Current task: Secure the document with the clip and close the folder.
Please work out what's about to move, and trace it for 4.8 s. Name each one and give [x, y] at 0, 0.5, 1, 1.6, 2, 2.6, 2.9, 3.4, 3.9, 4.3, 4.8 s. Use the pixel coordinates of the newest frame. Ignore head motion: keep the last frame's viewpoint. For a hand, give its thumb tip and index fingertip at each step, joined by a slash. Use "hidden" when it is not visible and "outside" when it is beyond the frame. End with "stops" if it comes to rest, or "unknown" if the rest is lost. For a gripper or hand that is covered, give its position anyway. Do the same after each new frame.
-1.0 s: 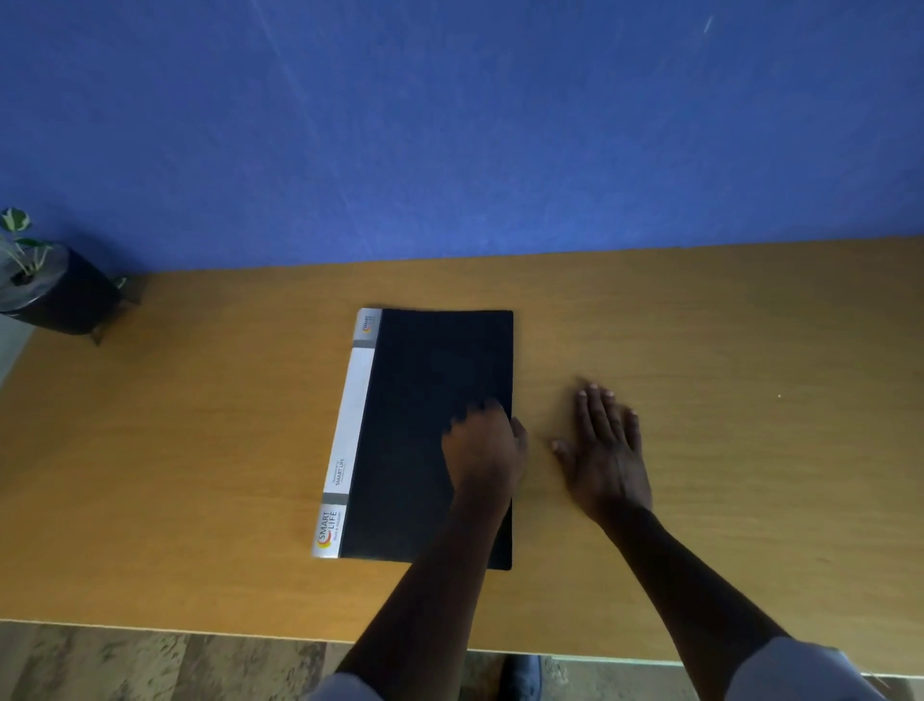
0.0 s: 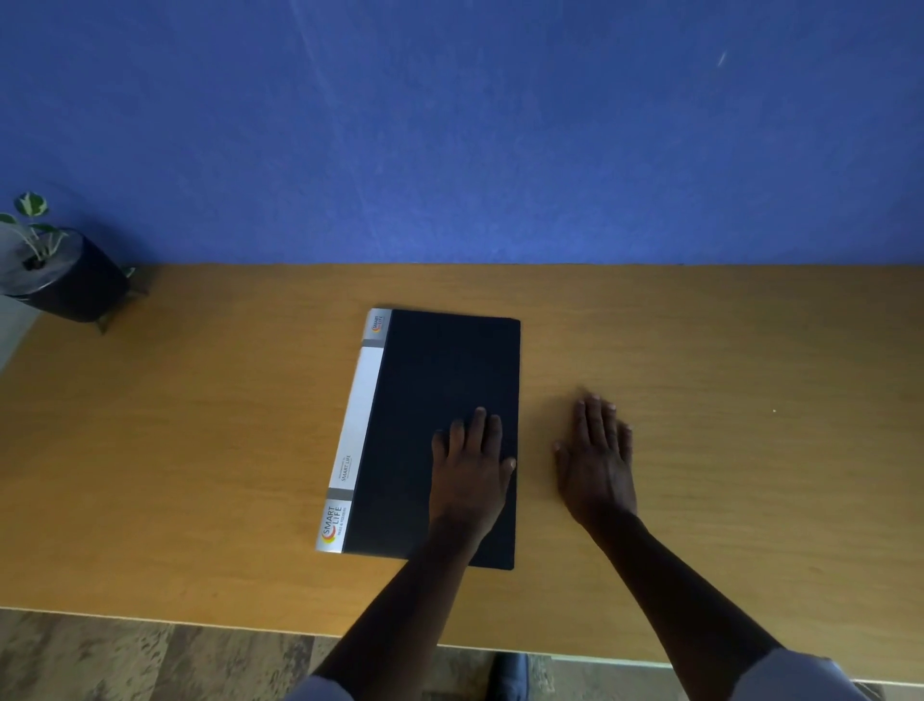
black folder with white spine: [427, 432] [427, 432] [427, 432] [426, 430] [396, 414] [310, 378] [298, 367] [301, 360] [297, 357] stops
left hand: [510, 458]/[491, 417] [415, 459]/[401, 418] [384, 445]/[337, 406] [369, 429]/[339, 407] [332, 415]/[314, 395] [240, 375]/[235, 359] [231, 367]/[230, 351] [240, 362]/[228, 350] [238, 357]/[225, 344] [263, 354]/[243, 313] [287, 367]/[276, 332]
right hand: [558, 442]/[586, 399] [478, 475]/[514, 431] [479, 476]/[514, 435] [477, 468]/[513, 429] [452, 446]/[489, 403] [357, 400]/[391, 350] [340, 386]/[373, 339] [336, 376]/[373, 330] [338, 379]/[372, 329] [323, 366]/[351, 326] [311, 366]/[346, 331]

